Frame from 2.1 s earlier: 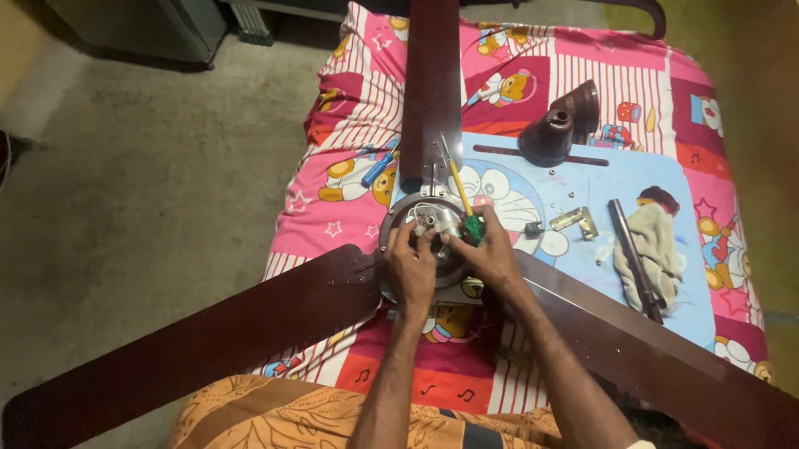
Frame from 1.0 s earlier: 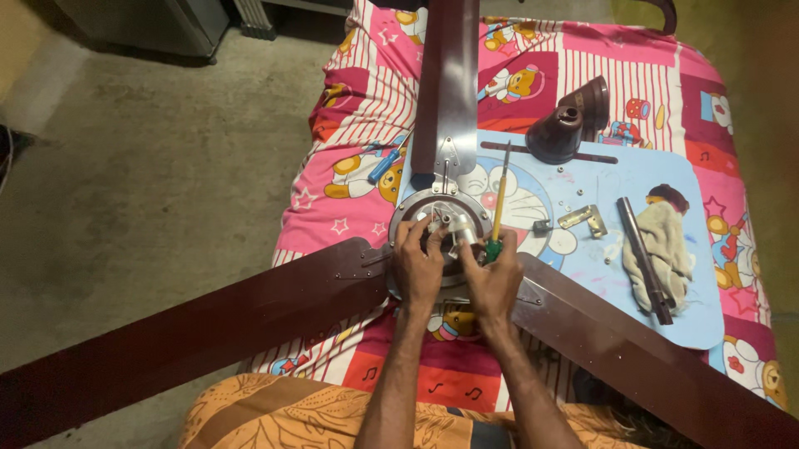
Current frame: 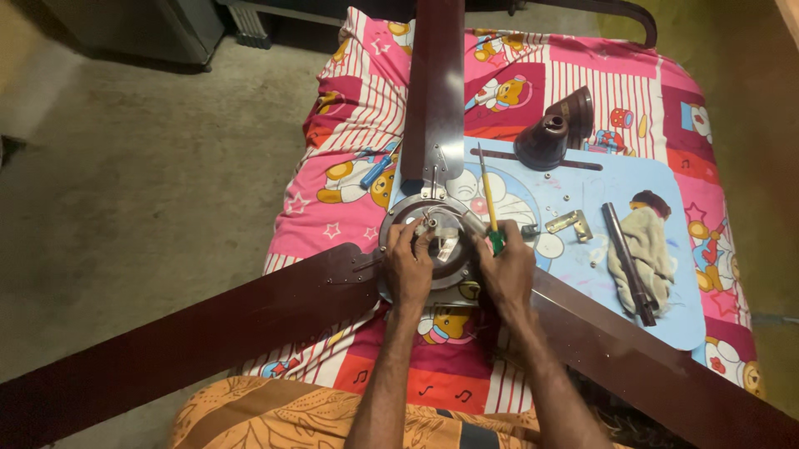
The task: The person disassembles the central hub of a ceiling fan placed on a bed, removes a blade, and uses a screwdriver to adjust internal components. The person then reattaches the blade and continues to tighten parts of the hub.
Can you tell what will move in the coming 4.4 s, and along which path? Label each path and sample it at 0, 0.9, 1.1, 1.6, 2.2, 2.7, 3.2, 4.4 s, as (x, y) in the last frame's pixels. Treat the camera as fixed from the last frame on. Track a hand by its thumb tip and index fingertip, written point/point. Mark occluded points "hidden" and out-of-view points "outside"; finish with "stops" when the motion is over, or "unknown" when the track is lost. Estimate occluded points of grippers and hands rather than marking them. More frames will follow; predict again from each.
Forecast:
green-handled screwdriver with yellow shaft: (491, 207) (455, 308) (449, 311) (453, 312) (449, 316) (446, 316) (447, 318) (453, 316)
left hand: (430, 229)/(421, 220) (431, 248)/(417, 225) stops
right hand: (476, 238)/(490, 233) (459, 330)/(449, 326) (454, 333)/(449, 316) (447, 337)/(457, 315) (450, 333)/(450, 316) (448, 335)/(449, 317) (448, 336)/(448, 319) (472, 322)/(451, 316)

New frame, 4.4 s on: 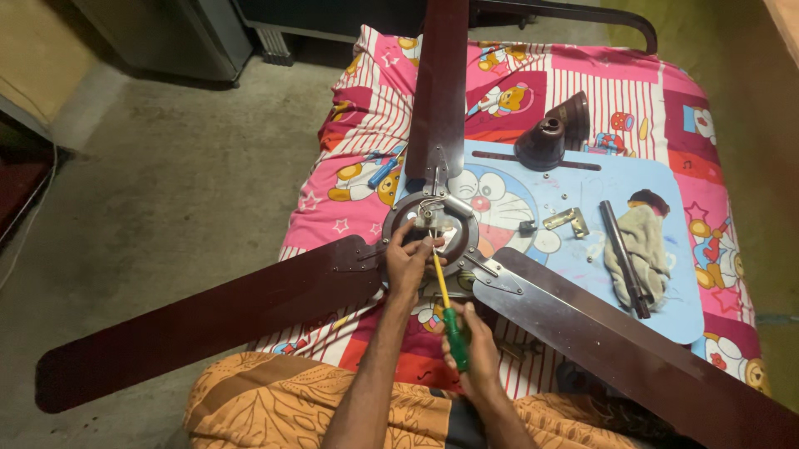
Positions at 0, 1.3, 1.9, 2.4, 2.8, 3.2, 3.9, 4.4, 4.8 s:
green-handled screwdriver with yellow shaft: (447, 303) (599, 280) (566, 267) stops
small clear-handled tester screwdriver: hidden (514, 354) (488, 307) (467, 269) (456, 262) (456, 259) (456, 259) (463, 265) (458, 259)
left hand: (431, 238)/(413, 220) (442, 238)/(428, 232) (446, 251)/(439, 240) (444, 252)/(444, 240) (437, 244)/(438, 241) stops
right hand: (464, 307)/(445, 303) (607, 300)/(615, 285) (492, 353)/(489, 328) (469, 270)/(463, 263) (451, 262)/(451, 254) (450, 261)/(449, 249) (451, 261)/(450, 249) (449, 260)/(455, 250) (452, 254)/(455, 252)

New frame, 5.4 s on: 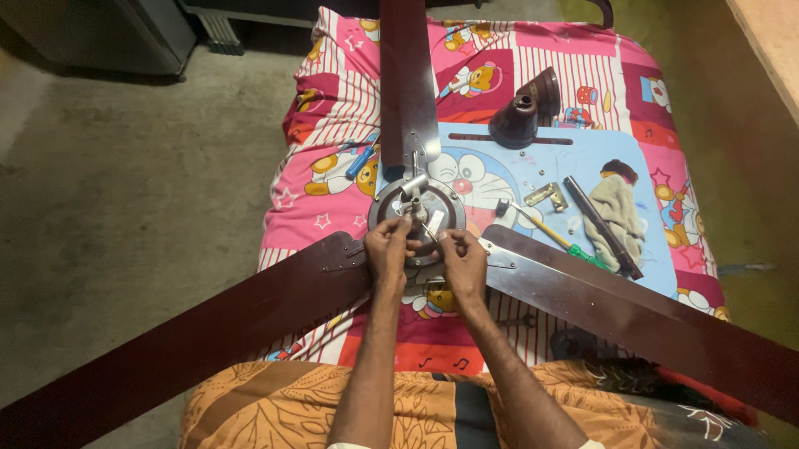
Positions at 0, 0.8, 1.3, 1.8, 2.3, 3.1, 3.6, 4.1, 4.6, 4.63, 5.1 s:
right hand: (442, 236)/(440, 237) (433, 238)/(431, 240) (426, 238)/(429, 238) (431, 241)/(430, 242) (433, 240)/(430, 241) (434, 235)/(433, 241) (435, 237)/(434, 238) (437, 233)/(431, 239) (436, 232)/(437, 233) stops

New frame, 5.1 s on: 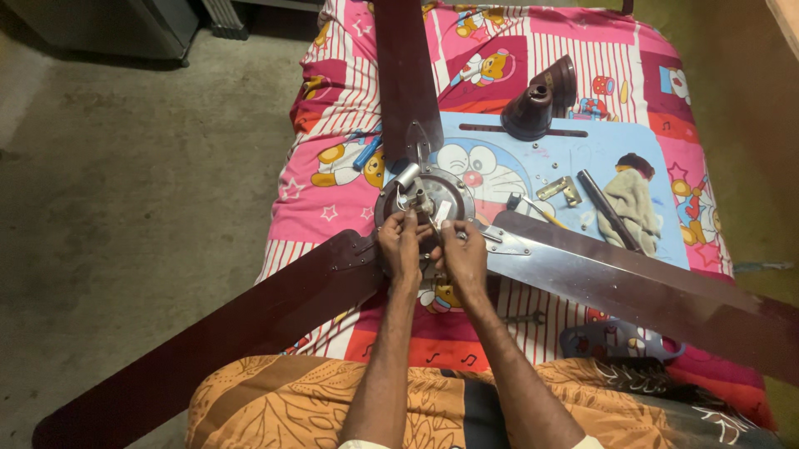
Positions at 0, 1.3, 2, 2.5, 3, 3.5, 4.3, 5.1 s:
small clear-handled tester screwdriver: (437, 229) (435, 233) (440, 233) (472, 278) (510, 264) (497, 267) (494, 270) (479, 269)
silver cylindrical capacitor with wires: (407, 175) (394, 178) (397, 177) (391, 202) hidden hidden hidden hidden
brown three-blade ceiling fan: (424, 208) (421, 209) (426, 210) (436, 209) stops
left hand: (410, 211)/(416, 213) (408, 212)/(398, 202) (404, 213)/(396, 203) (400, 214)/(397, 210) (392, 218)/(383, 214) (412, 220)/(409, 209) (428, 201)/(416, 183) (429, 209)/(448, 169)
right hand: (440, 224)/(444, 225) (445, 226)/(445, 226) (439, 238)/(442, 237) (478, 281)/(476, 277) (511, 272)/(506, 266) (497, 277)/(491, 271) (493, 279)/(488, 271) (482, 279)/(485, 267)

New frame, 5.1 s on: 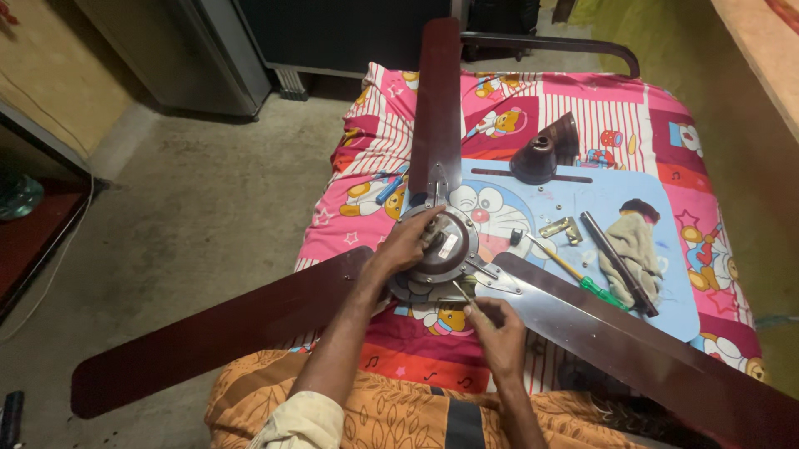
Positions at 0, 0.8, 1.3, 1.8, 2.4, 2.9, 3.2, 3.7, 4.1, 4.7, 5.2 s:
small clear-handled tester screwdriver: (468, 298) (465, 260) (462, 258) (454, 253) (462, 251) (463, 248) (466, 247) (475, 252) stops
left hand: (426, 240)/(443, 206) (442, 250)/(443, 216) (444, 248)/(441, 216) (444, 249)/(441, 216) (434, 257)/(439, 215) (433, 254)/(436, 212) (433, 248)/(432, 213) (435, 248)/(430, 216) (433, 250)/(430, 209) (435, 255)/(430, 221) (436, 257)/(430, 223)
right hand: (469, 307)/(474, 297) (454, 253)/(459, 249) (454, 256)/(457, 250) (455, 251)/(454, 251) (455, 248)/(460, 241) (459, 246)/(464, 240) (462, 239)/(463, 238) (465, 249)/(470, 244) stops

